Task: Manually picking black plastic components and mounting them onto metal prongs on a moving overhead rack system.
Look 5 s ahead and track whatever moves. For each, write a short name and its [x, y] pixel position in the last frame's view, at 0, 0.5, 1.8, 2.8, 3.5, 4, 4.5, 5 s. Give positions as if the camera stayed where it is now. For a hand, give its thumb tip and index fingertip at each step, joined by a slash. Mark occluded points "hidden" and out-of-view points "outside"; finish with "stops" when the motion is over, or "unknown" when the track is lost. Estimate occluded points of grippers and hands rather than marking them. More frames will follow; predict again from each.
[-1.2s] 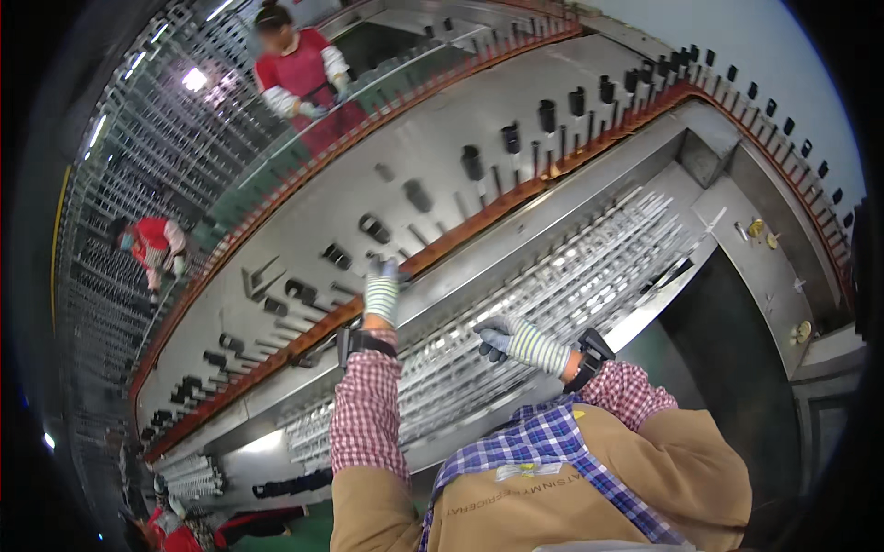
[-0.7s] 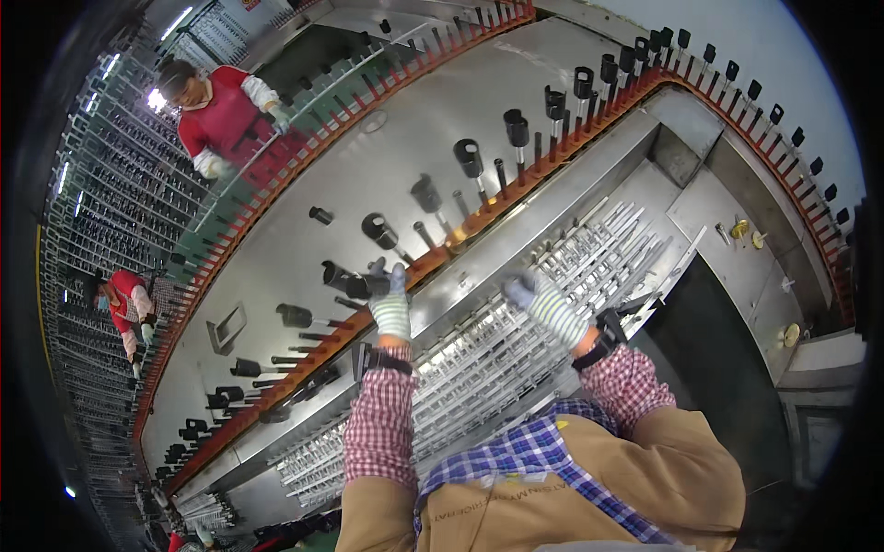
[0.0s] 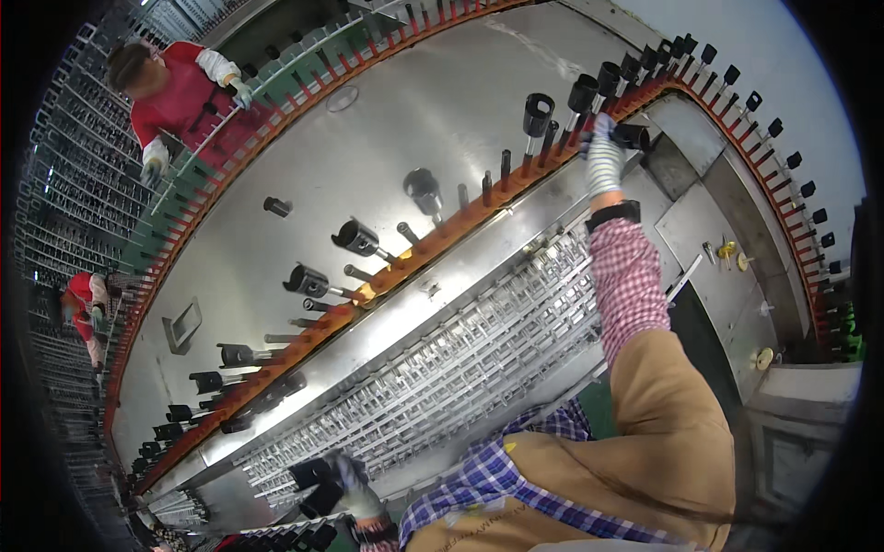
black plastic component: [311, 473] [413, 514] [398, 456] hidden hidden hidden hidden hidden
black plastic component: [322, 501] [421, 540] [365, 471] hidden hidden hidden hidden hidden
black plastic component: [630, 137] [634, 142] [424, 520] hidden hidden hidden hidden hidden
black plastic component: hidden hidden hidden [394, 205] [510, 123] [446, 408] [538, 435] [416, 452]
black plastic component: hidden hidden hidden [451, 217] [503, 159] [463, 443] [549, 474] [444, 470]
black plastic component: hidden hidden hidden [611, 78] [611, 78] [716, 119] [723, 97] [624, 380]
black plastic component: hidden hidden hidden [699, 69] [699, 69] [699, 69] [686, 181] [603, 373]
left hand: [332, 463]/[332, 457] [430, 511]/[426, 511] [398, 482]/[387, 471] [475, 215]/[459, 201] [558, 131]/[547, 135] [494, 379]/[488, 378] [553, 426]/[548, 421] [450, 443]/[442, 439]
right hand: [599, 114]/[596, 119] [600, 126]/[591, 113] [444, 485]/[431, 474] [579, 351]/[561, 338] [663, 176]/[654, 172] [673, 94]/[670, 102] [693, 93]/[687, 85] [602, 390]/[581, 391]

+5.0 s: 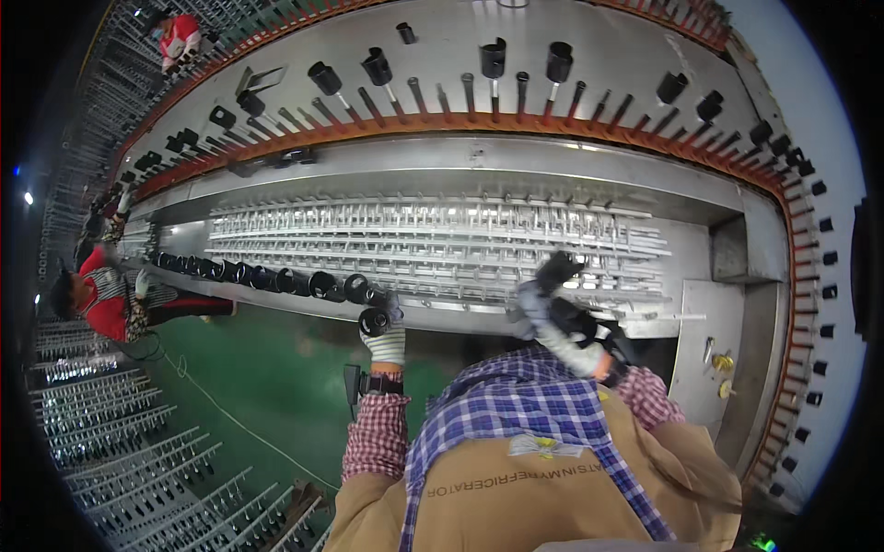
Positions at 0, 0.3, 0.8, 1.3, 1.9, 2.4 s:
black plastic component: [374, 322] [371, 333] [402, 273] [372, 274] hidden hidden
black plastic component: [572, 319] [474, 324] [508, 266] [441, 283] hidden hidden
black plastic component: [557, 270] [463, 284] [438, 301] [438, 301] hidden hidden
black plastic component: hidden hidden hidden [799, 169] [797, 224] [805, 223]
black plastic component: hidden hidden hidden [817, 191] [817, 191] [821, 209]
left hand: [394, 300]/[388, 295] [413, 317]/[408, 305] [443, 290]/[431, 280] [413, 305]/[400, 289] [396, 308]/[382, 299] [389, 295]/[370, 279]
right hand: [548, 303]/[530, 299] [473, 299]/[468, 295] [490, 302]/[500, 288] [688, 195]/[681, 193] [783, 193]/[771, 192] [791, 201]/[793, 193]

